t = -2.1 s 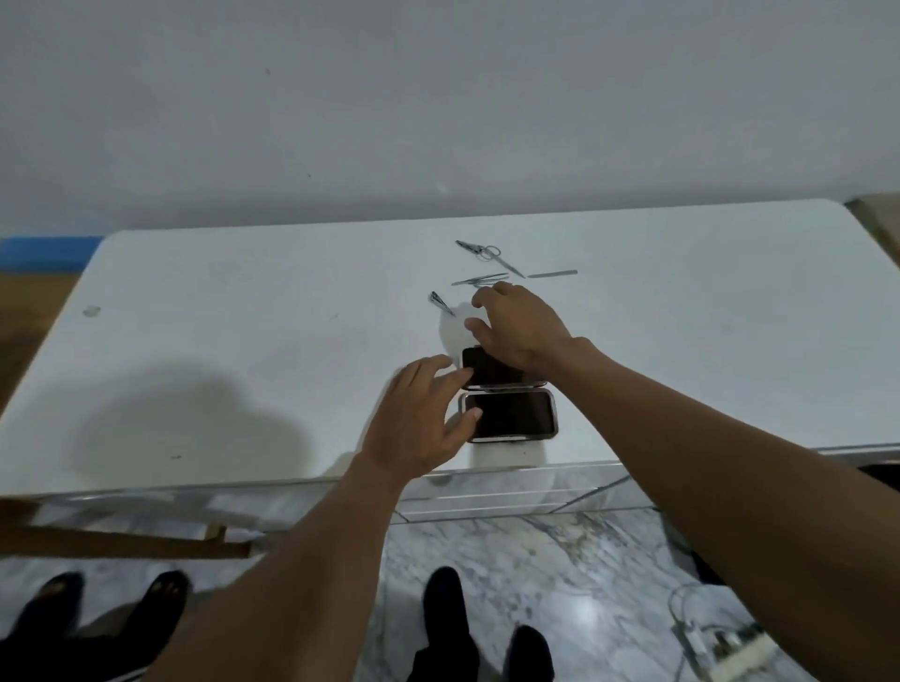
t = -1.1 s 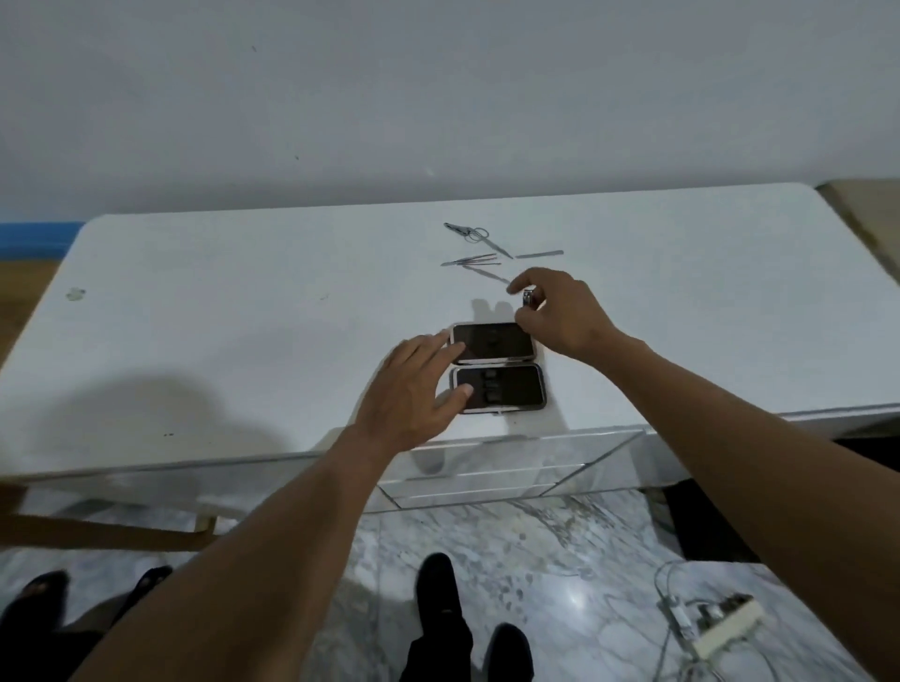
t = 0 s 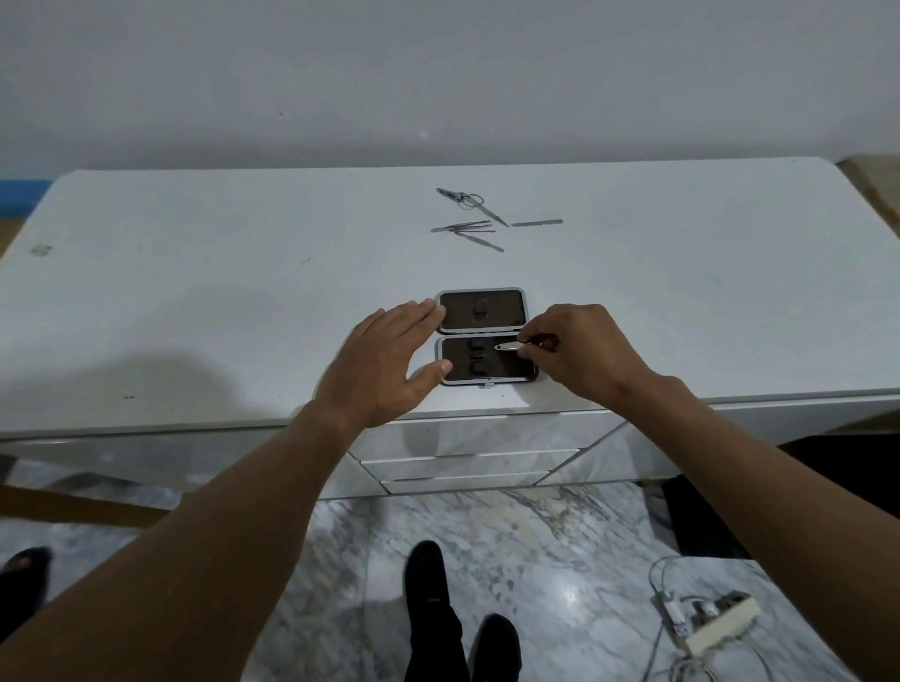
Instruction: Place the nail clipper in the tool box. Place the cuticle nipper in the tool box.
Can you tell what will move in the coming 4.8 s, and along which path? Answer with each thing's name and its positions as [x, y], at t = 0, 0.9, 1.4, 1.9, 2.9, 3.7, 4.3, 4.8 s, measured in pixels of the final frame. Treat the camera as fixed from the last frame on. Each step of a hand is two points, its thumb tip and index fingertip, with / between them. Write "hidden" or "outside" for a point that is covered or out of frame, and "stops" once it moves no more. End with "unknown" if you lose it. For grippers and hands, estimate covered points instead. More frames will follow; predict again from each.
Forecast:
silver nail clipper: [512, 346] [481, 343] stops
slanted cuticle nipper: [450, 194] [450, 194] [450, 194] [450, 194] [476, 167] [486, 237] [509, 309] [524, 329]
right hand: [521, 346]/[519, 338] [502, 343]/[495, 335] [490, 336]/[492, 335] [486, 200]/[479, 208] [476, 183]/[469, 186] [483, 225]/[490, 229] [523, 309]/[531, 307] [537, 314]/[537, 317]

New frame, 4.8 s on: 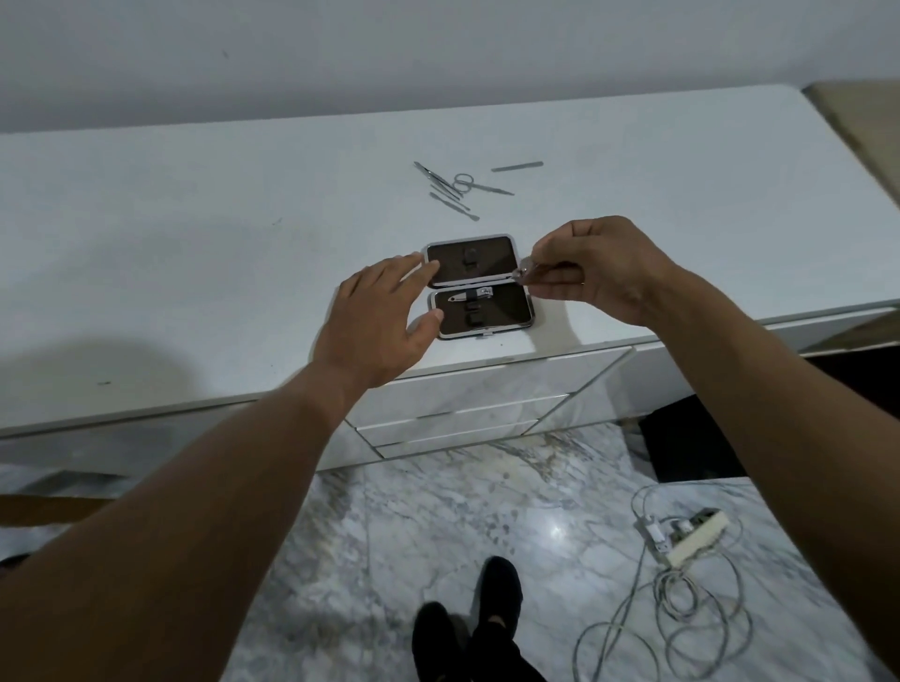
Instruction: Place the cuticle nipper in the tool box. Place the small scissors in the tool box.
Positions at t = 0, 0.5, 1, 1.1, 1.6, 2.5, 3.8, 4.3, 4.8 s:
slanted cuticle nipper: [522, 273] [520, 255] [517, 264] [518, 266] [525, 296] [496, 312] [477, 317] stops
right hand: [533, 256]/[534, 259] [530, 261]/[522, 247] [529, 267]/[520, 261] [531, 269]/[523, 262] [528, 298]/[518, 283] [510, 314]/[497, 304] [492, 189]/[486, 204] [481, 174]/[478, 176] [477, 182]/[487, 161]

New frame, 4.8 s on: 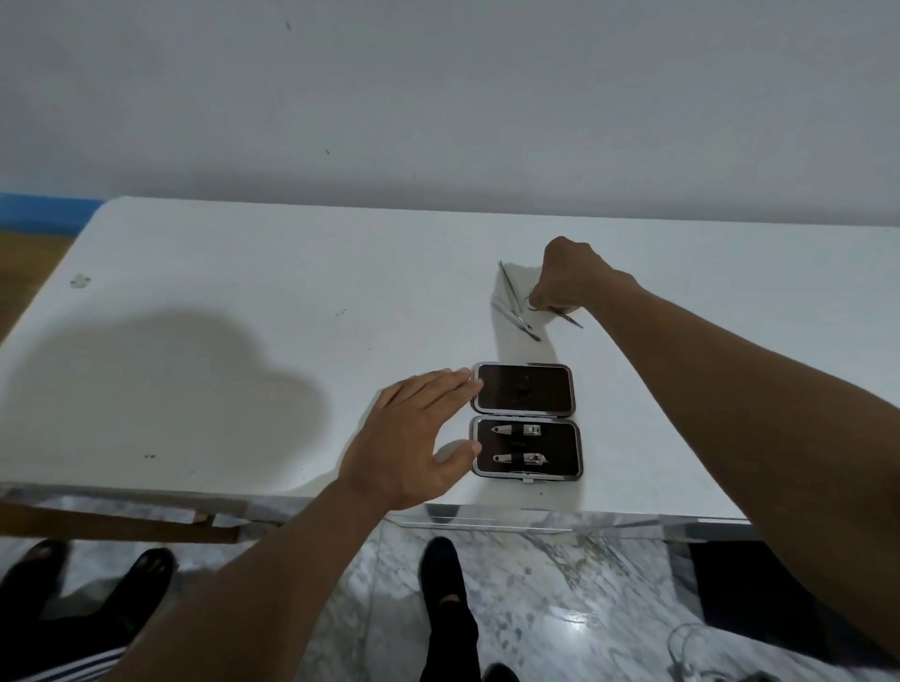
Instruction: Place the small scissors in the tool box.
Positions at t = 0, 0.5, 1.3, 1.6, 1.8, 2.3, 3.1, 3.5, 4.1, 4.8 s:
small scissors: [554, 311] [556, 317] [559, 350] [580, 385] [583, 383] [582, 428] [556, 446] [537, 443] stops
right hand: [542, 302]/[555, 286] [534, 300]/[552, 283] [581, 343]/[577, 329] [611, 367]/[599, 374] [605, 376]/[609, 386] [602, 428]/[606, 430] [576, 450]/[578, 450] [559, 447]/[560, 445] [555, 444]/[553, 443] [545, 353]/[539, 361]

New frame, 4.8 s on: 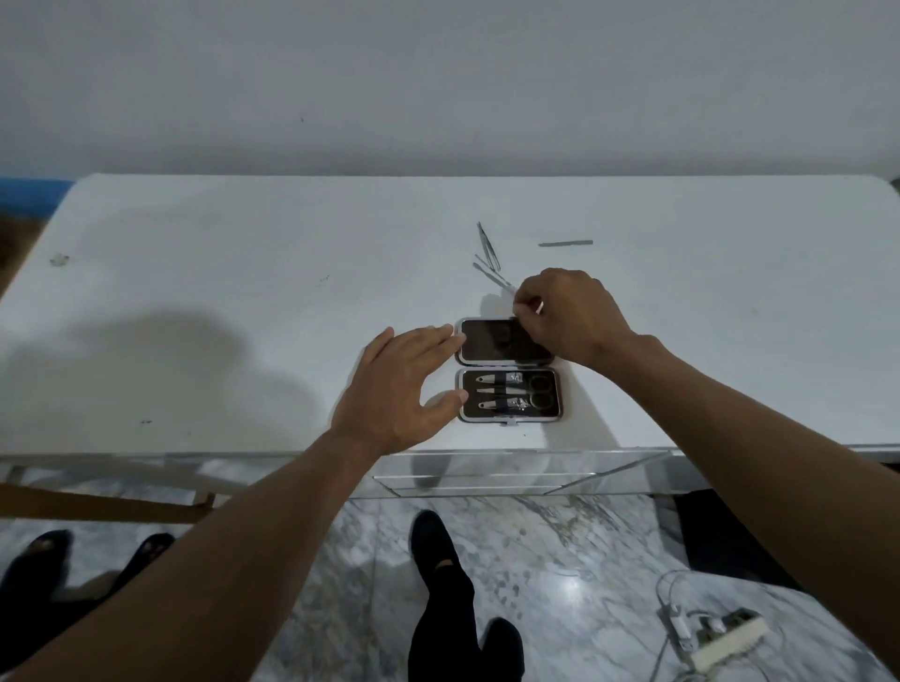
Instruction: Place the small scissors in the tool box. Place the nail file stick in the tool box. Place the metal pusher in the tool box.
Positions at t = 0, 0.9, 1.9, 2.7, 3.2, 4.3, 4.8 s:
metal tweezers: [488, 246] [485, 232] [546, 338] [508, 340] stops
flat nail file stick: [565, 243] [565, 243] [565, 243] [565, 243] [565, 243] [565, 243] [546, 242]
right hand: [525, 304]/[520, 313] [506, 242]/[502, 231] [571, 332]/[565, 333] [546, 329]/[530, 336] [536, 330]/[521, 333] [562, 280]/[557, 276] [566, 239]/[552, 240]

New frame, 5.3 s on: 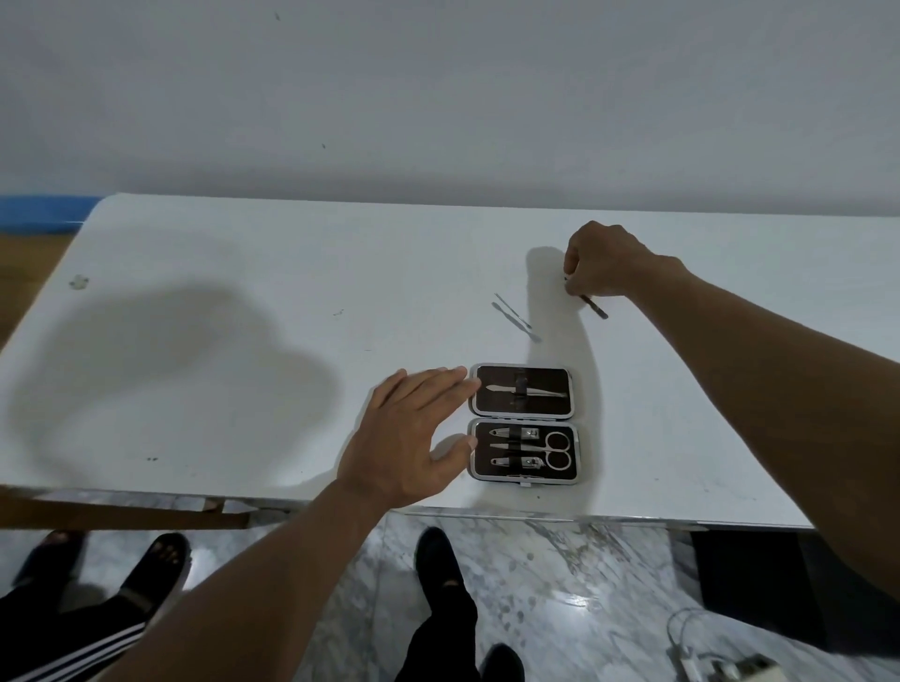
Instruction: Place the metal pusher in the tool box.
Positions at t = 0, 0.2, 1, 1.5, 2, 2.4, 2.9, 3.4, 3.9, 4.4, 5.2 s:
flat nail file stick: [591, 302] [589, 303] [579, 309] [576, 309] [590, 315] [561, 336] [567, 396] [563, 407] [552, 409] [552, 406] [542, 406]
right hand: [576, 293]/[570, 283] [575, 287]/[566, 281] [575, 290]/[558, 275] [571, 298]/[565, 282] [581, 289]/[577, 288] [584, 315]/[585, 314] [598, 408]/[603, 400] [600, 405]/[590, 405] [585, 402]/[576, 400] [579, 401]/[569, 396] [585, 401]/[562, 404]

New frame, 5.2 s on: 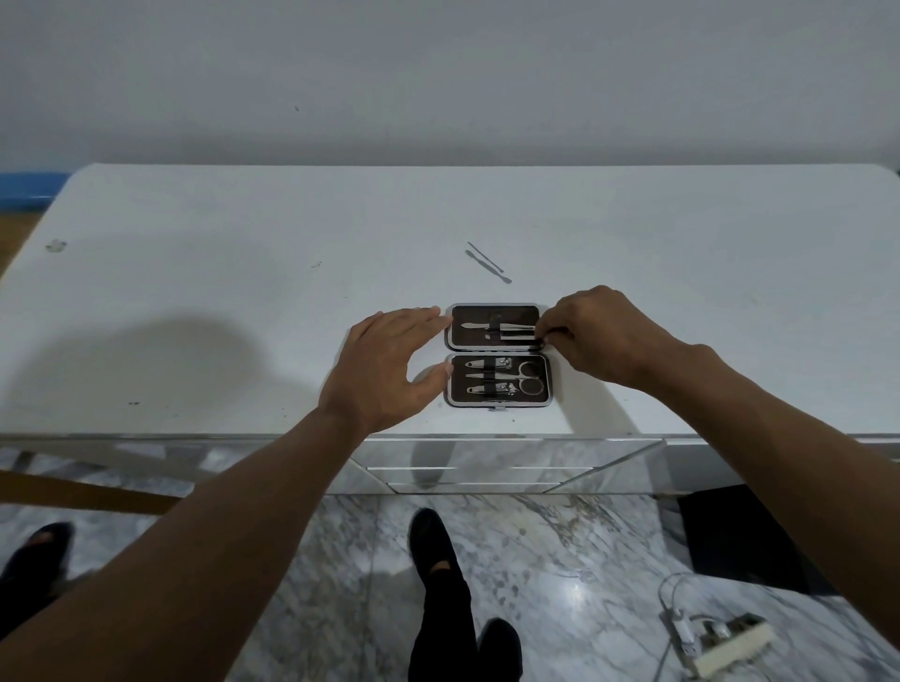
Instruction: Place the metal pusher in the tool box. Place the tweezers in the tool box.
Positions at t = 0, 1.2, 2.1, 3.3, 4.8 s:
flat nail file stick: [515, 336] [489, 336] stops
right hand: [555, 328]/[535, 335] [527, 328]/[513, 335] [530, 286]/[525, 292] [479, 259]/[483, 252] [517, 245]/[511, 246]

